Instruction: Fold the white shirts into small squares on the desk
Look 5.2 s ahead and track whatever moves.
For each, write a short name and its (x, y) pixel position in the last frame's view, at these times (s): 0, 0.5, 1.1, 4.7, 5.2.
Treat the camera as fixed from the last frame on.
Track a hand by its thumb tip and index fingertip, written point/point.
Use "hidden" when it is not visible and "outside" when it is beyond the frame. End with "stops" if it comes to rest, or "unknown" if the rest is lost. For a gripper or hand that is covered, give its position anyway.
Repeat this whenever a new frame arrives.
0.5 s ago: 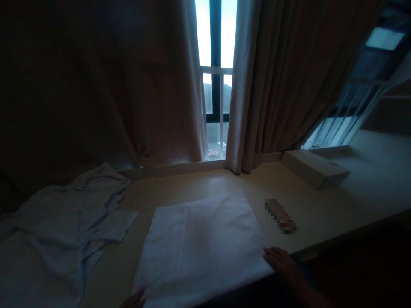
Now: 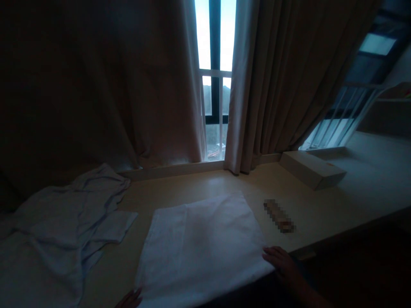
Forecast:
white shirt: (201, 246) (201, 239) (201, 238) (189, 235) (200, 226)
right hand: (276, 267)/(262, 257) (264, 242)/(268, 249) (261, 237)/(261, 238) (272, 183)/(268, 185) (241, 187)/(239, 187)

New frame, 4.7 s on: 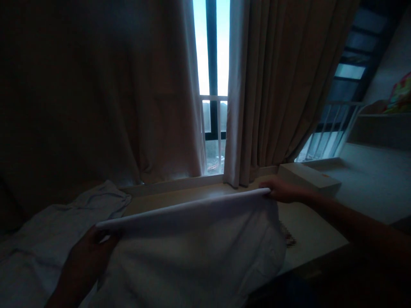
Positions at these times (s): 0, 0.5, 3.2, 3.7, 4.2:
white shirt: (191, 250) (202, 244) (204, 248) stops
left hand: (119, 232)/(116, 227) (162, 221)/(156, 219) (158, 252)/(153, 256) (165, 252)/(165, 252) unknown
right hand: (268, 196)/(264, 198) (241, 201)/(239, 201) (254, 242)/(254, 238) stops

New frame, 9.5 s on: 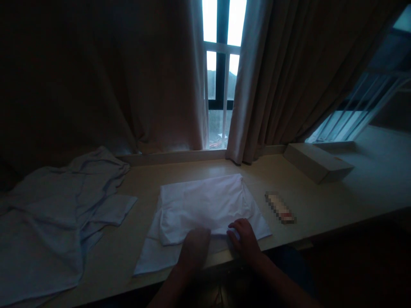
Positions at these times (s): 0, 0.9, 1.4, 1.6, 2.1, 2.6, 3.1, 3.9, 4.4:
left hand: (207, 237)/(210, 236) (210, 221)/(211, 220) (209, 251)/(212, 250) (209, 244)/(211, 247) (203, 221)/(204, 223) (206, 228)/(207, 229) (211, 244)/(214, 245) (193, 226)/(204, 216) (195, 223)/(205, 213)
right hand: (232, 232)/(230, 230) (229, 236)/(229, 225) (228, 231)/(227, 226) (228, 231)/(228, 222) (217, 250)/(212, 253) (219, 235)/(217, 223) (222, 225)/(218, 226) (220, 230)/(215, 230) (209, 253)/(208, 247)

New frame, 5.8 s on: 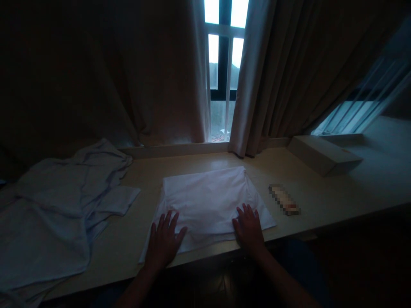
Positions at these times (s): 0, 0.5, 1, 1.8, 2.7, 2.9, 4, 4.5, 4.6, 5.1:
left hand: (184, 229)/(178, 215) (183, 231)/(178, 215) (183, 237)/(178, 220) (178, 233)/(171, 220) (210, 247)/(208, 238) (209, 241)/(207, 237) (166, 219)/(151, 221) (168, 220)/(162, 222) (169, 221)/(163, 221) (166, 219)/(163, 217)
right hand: (236, 221)/(237, 210) (236, 221)/(236, 212) (238, 225)/(237, 215) (251, 214)/(257, 205) (227, 234)/(225, 233) (227, 231)/(225, 231) (226, 226)/(224, 215) (230, 236)/(224, 225) (222, 244)/(216, 230) (223, 198)/(216, 194)

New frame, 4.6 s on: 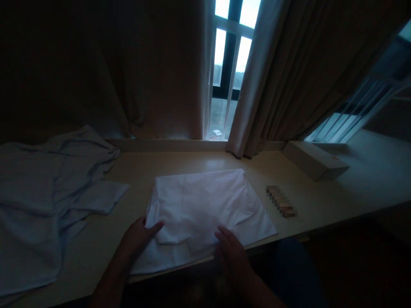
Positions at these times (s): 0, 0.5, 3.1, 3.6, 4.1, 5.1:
white shirt: (201, 217) (202, 216) (213, 206) (234, 203) (239, 202) (220, 209)
left hand: (163, 221)/(155, 221) (160, 219)/(156, 217) (187, 185)/(183, 178) (249, 173)/(245, 166) (239, 193)/(235, 188) (208, 252)/(217, 227)
right hand: (222, 247)/(217, 231) (223, 198)/(215, 194) (217, 171)/(207, 177) unknown

